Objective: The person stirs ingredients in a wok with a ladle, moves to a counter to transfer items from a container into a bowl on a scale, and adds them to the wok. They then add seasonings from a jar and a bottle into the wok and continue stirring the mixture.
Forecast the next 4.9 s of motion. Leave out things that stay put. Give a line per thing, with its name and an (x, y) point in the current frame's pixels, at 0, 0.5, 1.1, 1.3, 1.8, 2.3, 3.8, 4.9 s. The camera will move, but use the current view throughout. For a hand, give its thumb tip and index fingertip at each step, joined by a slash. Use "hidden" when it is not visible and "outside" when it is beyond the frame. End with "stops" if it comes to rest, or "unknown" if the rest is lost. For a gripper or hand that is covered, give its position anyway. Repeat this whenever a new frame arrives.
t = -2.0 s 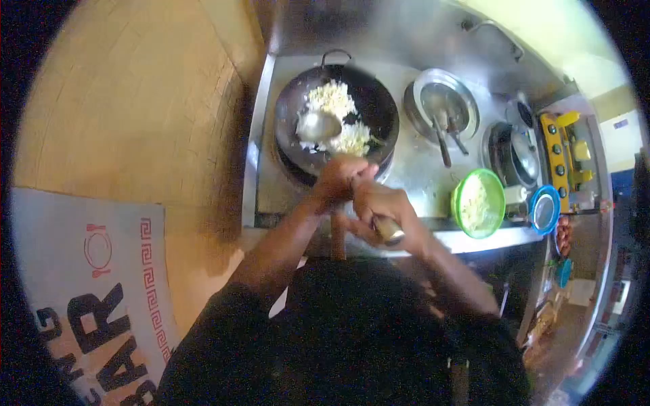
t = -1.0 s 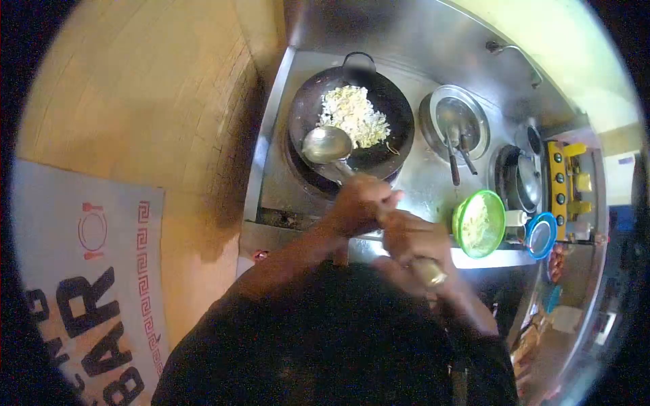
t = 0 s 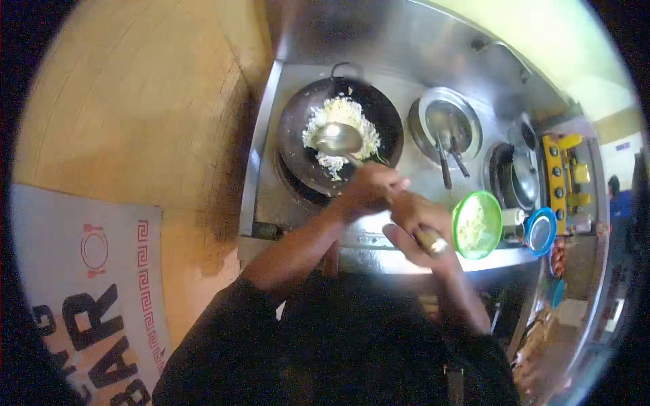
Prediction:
long metal ladle: (366, 171) (371, 169) (348, 179) (340, 165) (358, 163) (345, 154) (345, 166) (383, 171)
left hand: (405, 184)/(387, 190) (412, 187)/(394, 188) (389, 196)/(371, 201) (372, 176)/(354, 182) (393, 178)/(374, 181) (382, 169)/(365, 174) (374, 183)/(357, 188) (421, 193)/(404, 195)
right hand: (385, 217)/(404, 223) (392, 229)/(413, 235) (363, 248)/(386, 249) (346, 232)/(363, 232) (367, 220)/(387, 223) (357, 219)/(373, 221) (357, 237)/(374, 238) (404, 234)/(417, 239)

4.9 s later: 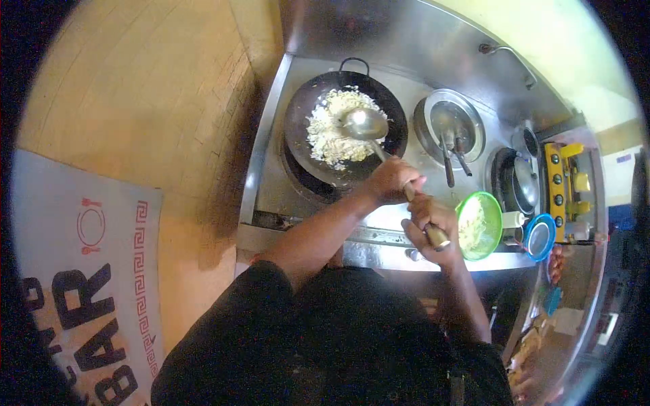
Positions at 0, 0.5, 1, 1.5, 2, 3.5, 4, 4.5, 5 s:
long metal ladle: (387, 162) (350, 182) (343, 178) (335, 174) (327, 169) stops
clear rectangular plastic container: hidden hidden outside outside outside (516, 306) (534, 307) (543, 307) (534, 305)
left hand: (424, 184)/(407, 185) (363, 222)/(385, 209) unknown
right hand: (408, 221)/(422, 227) (393, 252)/(390, 241) (314, 402)/(318, 401) outside outside (551, 318)/(554, 318) (527, 311)/(529, 306) (537, 297)/(533, 296) (535, 298)/(534, 297)

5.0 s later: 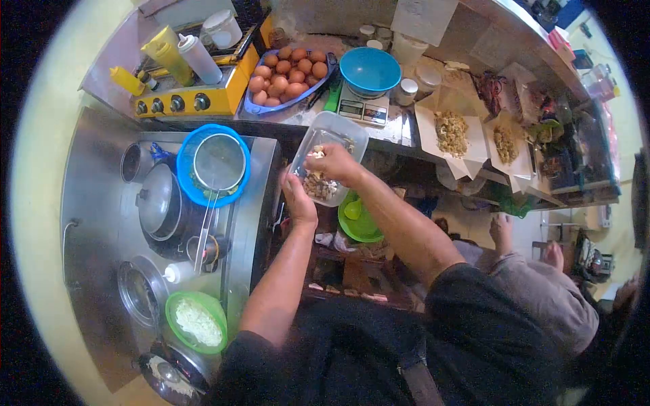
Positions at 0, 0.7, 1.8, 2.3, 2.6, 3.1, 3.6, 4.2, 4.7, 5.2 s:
clear rectangular plastic container: (329, 157) (321, 146) (341, 184) (338, 178) (336, 187) (343, 175) (336, 186) (332, 190) (337, 198) (429, 345)
handful of chopped chicken pieces: (319, 153) (374, 75) (368, 77) stops
left hand: (288, 176)/(294, 165) (281, 161)/(293, 156) (300, 198)/(304, 185) (298, 189)/(305, 181) (296, 198)/(303, 191) (302, 187)/(308, 180) (297, 199)/(304, 189) (293, 203)/(302, 194) (296, 207)/(307, 199) (450, 327)/(448, 300)
right hand: (307, 165)/(309, 164) (359, 62)/(364, 60) (341, 198)/(334, 195) (363, 70)/(361, 68) (361, 71)/(364, 67) (350, 178)/(348, 174) (376, 56)/(377, 54) (363, 67)/(363, 63) (381, 88)/(385, 90) (443, 360)/(441, 355)

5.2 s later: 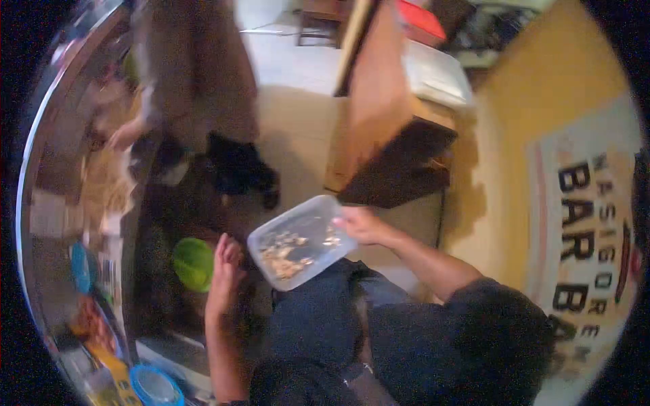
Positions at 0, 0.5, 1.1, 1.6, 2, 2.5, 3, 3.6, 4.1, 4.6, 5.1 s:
clear rectangular plastic container: (303, 243) (479, 123) (445, 97) stops
light blue plastic bowl: (80, 266) (80, 266) (80, 266) (80, 266) (80, 266) (80, 266) (80, 266) (80, 266) (80, 266) (80, 266) (99, 315)
handful of chopped chicken pieces: (89, 267) (89, 267) (89, 267) (89, 267) (89, 267) (89, 267) (89, 267) (89, 267) (89, 267) (89, 267) (105, 320)
left hand: (228, 258)/(222, 237) (354, 259)/(344, 257) (402, 209)/(384, 213) (392, 275)/(377, 280) (404, 303)/(393, 308) (373, 316)/(368, 315) (381, 313)/(370, 317) (339, 349)/(339, 348) (287, 356)/(291, 352) (289, 361)/(293, 358) outside/(270, 401)
right hand: (334, 221)/(331, 218) (488, 135)/(487, 139) (449, 121)/(448, 119) (413, 133)/(409, 129) (425, 125)/(421, 125) (442, 121)/(440, 122) (444, 149)/(446, 153) (100, 297)/(106, 298) (82, 258)/(80, 255) (91, 247)/(100, 242) (111, 300)/(111, 298)

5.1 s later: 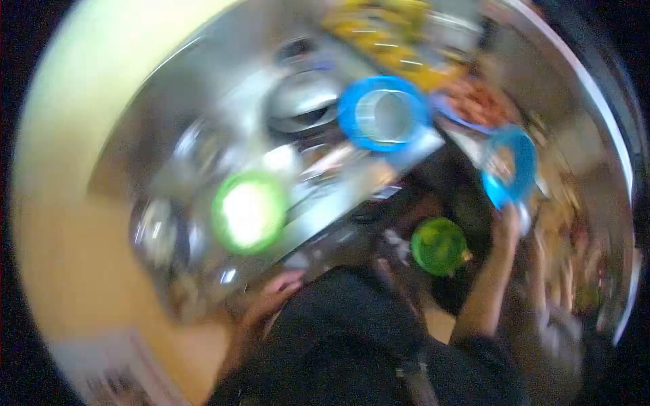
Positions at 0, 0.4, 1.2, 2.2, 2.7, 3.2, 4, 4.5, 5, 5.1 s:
light blue plastic bowl: (509, 167) (183, 241) (130, 241) (530, 149) (530, 149) hidden hidden hidden hidden hidden
handful of chopped chicken pieces: (500, 165) (192, 231) hidden hidden hidden hidden hidden hidden hidden hidden
left hand: (299, 284)/(302, 274) (165, 280)/(158, 243) (143, 248)/(130, 234) (526, 150)/(522, 142) (390, 357)/(398, 352) (310, 357)/(312, 353) (259, 381)/(260, 372) (236, 380)/(234, 373) (233, 371)/(233, 365) (233, 362)/(233, 357)
right hand: (506, 200)/(506, 196) (212, 257)/(214, 234) (298, 298)/(316, 270) (392, 384)/(395, 381) outside outside outside outside outside outside

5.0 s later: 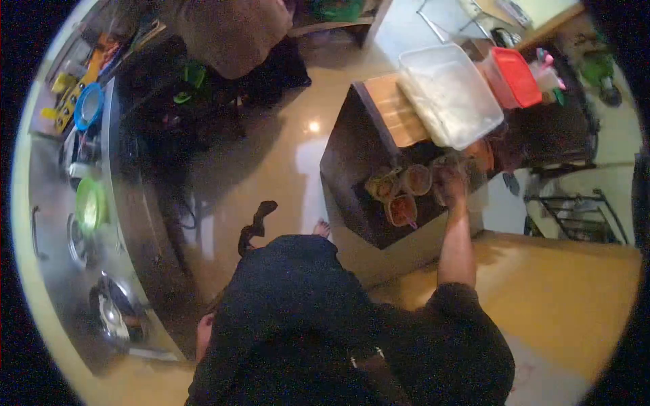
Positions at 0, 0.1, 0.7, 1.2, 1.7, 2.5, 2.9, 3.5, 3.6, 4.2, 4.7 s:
long metal ladle: (130, 340) (130, 340) (130, 340) (130, 340) (82, 337) (89, 346) (110, 348) (105, 348) (107, 344) (95, 338) (82, 339)
left hand: (217, 317)/(215, 314) (214, 312)/(211, 309) (197, 327)/(197, 323) (197, 316)/(202, 312) (176, 285)/(178, 281) (174, 298)/(172, 293) (133, 319)/(131, 307) (121, 311)/(124, 308) (123, 308)/(127, 307) (119, 321)/(121, 322) (124, 321)/(125, 320)
right hand: (438, 171)/(435, 168) (433, 179)/(428, 176) (89, 316)/(94, 313) (109, 299)/(105, 294) (94, 289)/(90, 299) (90, 286)/(88, 292) (97, 304)/(94, 305) (104, 300)/(99, 306) (103, 303)/(99, 308) (95, 296)/(92, 303) (86, 283)/(84, 288)

